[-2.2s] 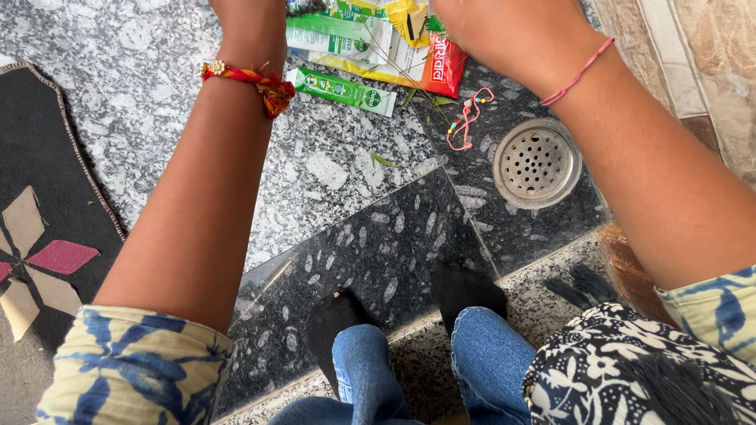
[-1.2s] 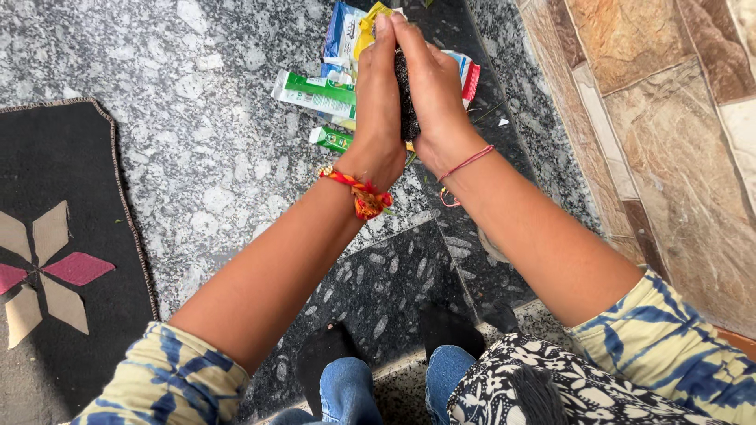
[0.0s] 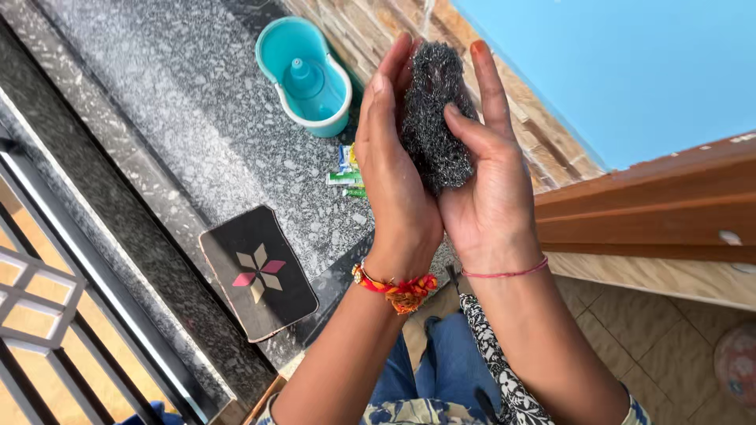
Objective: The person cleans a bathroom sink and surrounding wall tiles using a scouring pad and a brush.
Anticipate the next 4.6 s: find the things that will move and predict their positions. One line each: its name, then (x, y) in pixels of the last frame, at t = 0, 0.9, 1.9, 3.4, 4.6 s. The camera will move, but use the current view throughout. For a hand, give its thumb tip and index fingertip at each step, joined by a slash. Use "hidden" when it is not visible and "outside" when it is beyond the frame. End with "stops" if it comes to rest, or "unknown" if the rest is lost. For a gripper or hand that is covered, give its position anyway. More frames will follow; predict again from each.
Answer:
steel wool scouring pad: (436, 116) outside hidden outside outside
left hand: (377, 83)/(403, 42) outside unknown
right hand: (450, 113)/(470, 45) outside unknown

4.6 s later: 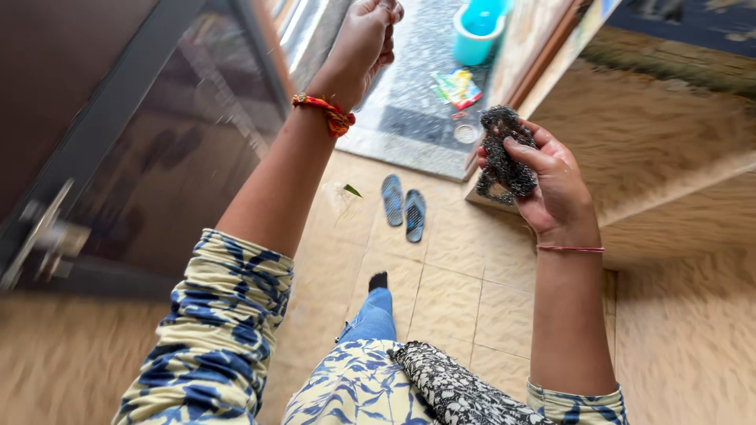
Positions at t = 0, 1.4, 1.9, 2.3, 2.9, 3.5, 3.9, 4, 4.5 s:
steel wool scouring pad: (506, 153) (605, 300) (614, 319) (623, 382) outside outside outside outside outside
left hand: (391, 4)/(389, 27) (565, 178)/(543, 171) (633, 177)/(622, 159) (674, 230)/(663, 297) outside outside outside outside outside
right hand: (510, 139)/(505, 119) (612, 294)/(621, 283) (622, 314)/(637, 304) (633, 369)/(646, 366) outside outside outside outside outside

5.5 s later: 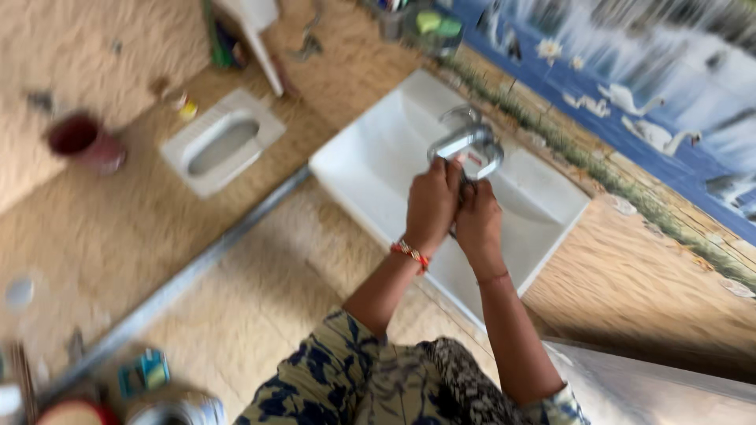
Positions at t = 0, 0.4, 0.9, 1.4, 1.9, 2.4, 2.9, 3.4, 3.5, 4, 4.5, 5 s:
steel wool scouring pad: (462, 189) (450, 127) (369, 116) (404, 127) (411, 117) (402, 128) (408, 130) (407, 144) (405, 148) (409, 143) (403, 132) (395, 108)
chrome tap lever handle: (489, 159) (470, 139) (453, 122) (469, 125) (462, 116) (465, 116) (465, 112) (458, 104) (459, 107) (465, 124) (467, 106) (467, 106)
left hand: (457, 159)/(450, 178) (452, 93)/(455, 107) (372, 93)/(367, 96) (406, 99)/(410, 111) (428, 88)/(429, 101) (408, 94)/(420, 119) (422, 104)/(424, 119) (428, 128)/(430, 134) (428, 115)/(428, 136) (422, 133)/(423, 131) (406, 122)/(406, 125) (390, 105)/(399, 119)
right hand: (469, 186)/(466, 191) (498, 125)/(470, 141) (458, 126)/(448, 141) (478, 125)/(461, 144) (468, 120)/(450, 141) (473, 117)/(455, 136) (470, 117)/(457, 129) (458, 111)/(449, 125) (459, 115)/(446, 123) (453, 133)/(459, 136) (474, 102)/(470, 100) (385, 103)/(397, 102)

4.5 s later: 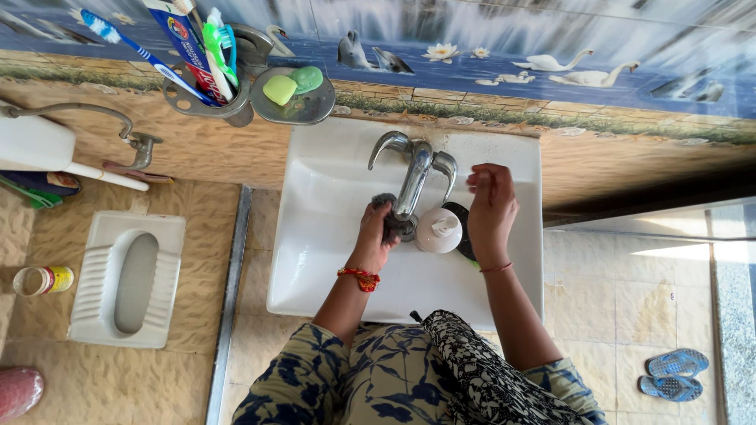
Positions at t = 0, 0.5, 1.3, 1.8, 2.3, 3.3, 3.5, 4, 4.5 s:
steel wool scouring pad: (392, 218) (389, 222) (409, 232) (443, 237) (442, 238) (482, 186) (476, 184) (482, 165) (494, 184)
white pump soap bottle: (438, 231) (438, 231) (450, 228) (475, 238) (472, 245) (535, 298) stops
left hand: (387, 207)/(389, 209) (374, 216)/(394, 223) (410, 230)/(402, 217) (434, 230)/(436, 220) (432, 227)/(438, 221) (474, 206)/(464, 178) (471, 190)/(469, 174) (483, 176)/(468, 146) (488, 164)/(476, 139)
right hand: (484, 177)/(476, 175) (384, 234)/(393, 222) (440, 251)/(453, 204) (475, 214)/(459, 217) (469, 218)/(463, 220) (496, 195)/(471, 165) (496, 205)/(472, 163) (495, 186)/(481, 151) (500, 185)/(485, 174)

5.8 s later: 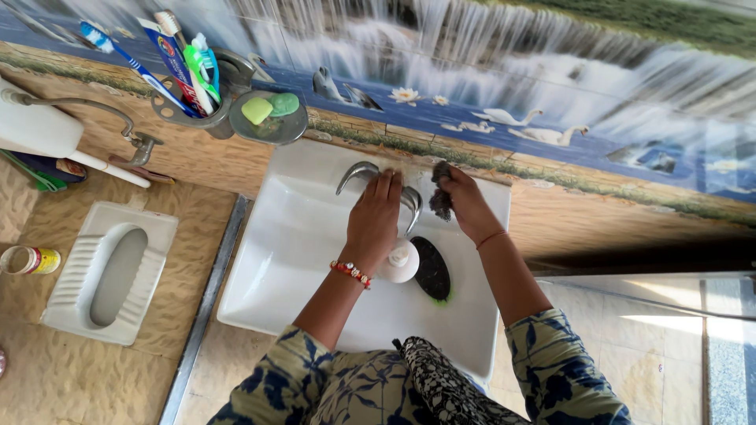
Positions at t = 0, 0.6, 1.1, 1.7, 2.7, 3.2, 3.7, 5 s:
steel wool scouring pad: (442, 191) (427, 183) (426, 187) (433, 200) (412, 185) (412, 186) (465, 236) (451, 212)
left hand: (387, 208)/(395, 172) (402, 221)/(395, 204) (406, 220)/(402, 202) (406, 223)/(399, 202) (409, 224)/(402, 201) (408, 227)/(402, 203) (407, 228)/(400, 209) (408, 226)/(398, 201)
right hand: (444, 176)/(439, 168) (428, 205)/(413, 192) (427, 211)/(411, 194) (436, 223)/(414, 205) (426, 210)/(403, 190) (424, 212)/(402, 191) (454, 230)/(461, 211) (446, 224)/(446, 200)

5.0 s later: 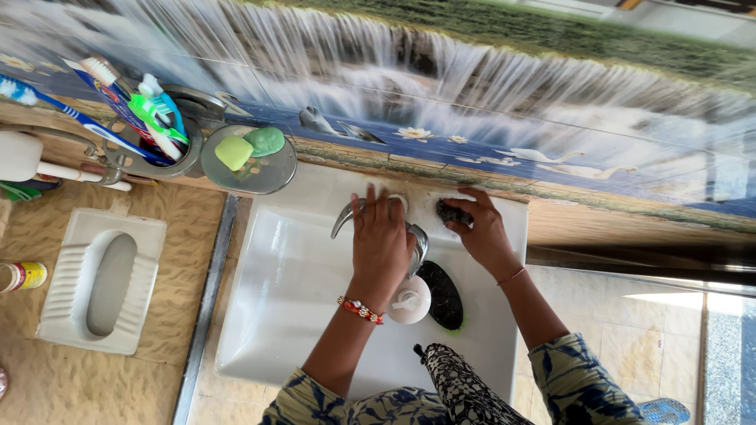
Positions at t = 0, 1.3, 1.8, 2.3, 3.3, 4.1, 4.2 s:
steel wool scouring pad: (452, 214) (428, 224) (424, 213) (421, 196) (429, 201) (482, 207) (477, 210)
right hand: (447, 226)/(447, 201) (419, 220)/(417, 213) (418, 214)/(417, 209) (419, 201)/(423, 201) (433, 209)/(429, 203) (472, 222)/(477, 202) (470, 235)/(476, 206)

